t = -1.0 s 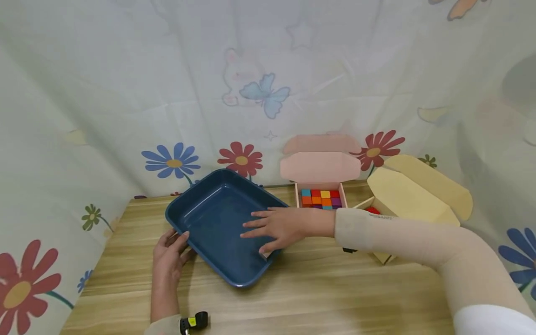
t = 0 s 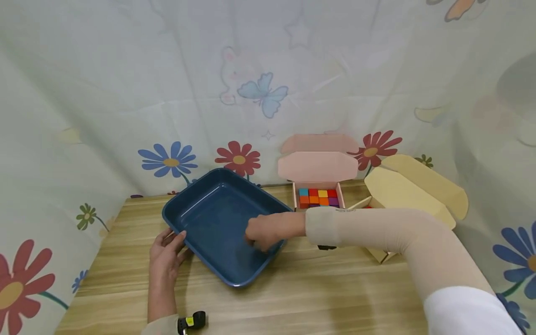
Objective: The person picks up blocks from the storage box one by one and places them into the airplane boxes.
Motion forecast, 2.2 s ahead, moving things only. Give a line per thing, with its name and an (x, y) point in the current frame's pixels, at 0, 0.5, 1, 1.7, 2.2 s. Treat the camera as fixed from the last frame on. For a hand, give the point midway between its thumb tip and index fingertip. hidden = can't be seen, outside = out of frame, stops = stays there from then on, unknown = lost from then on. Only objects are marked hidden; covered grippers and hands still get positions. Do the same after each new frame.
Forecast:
wooden block with number 4: (274, 218) (278, 204) (305, 198) (304, 203) hidden
right hand: (254, 243) (272, 205) (296, 196) (297, 207) unknown

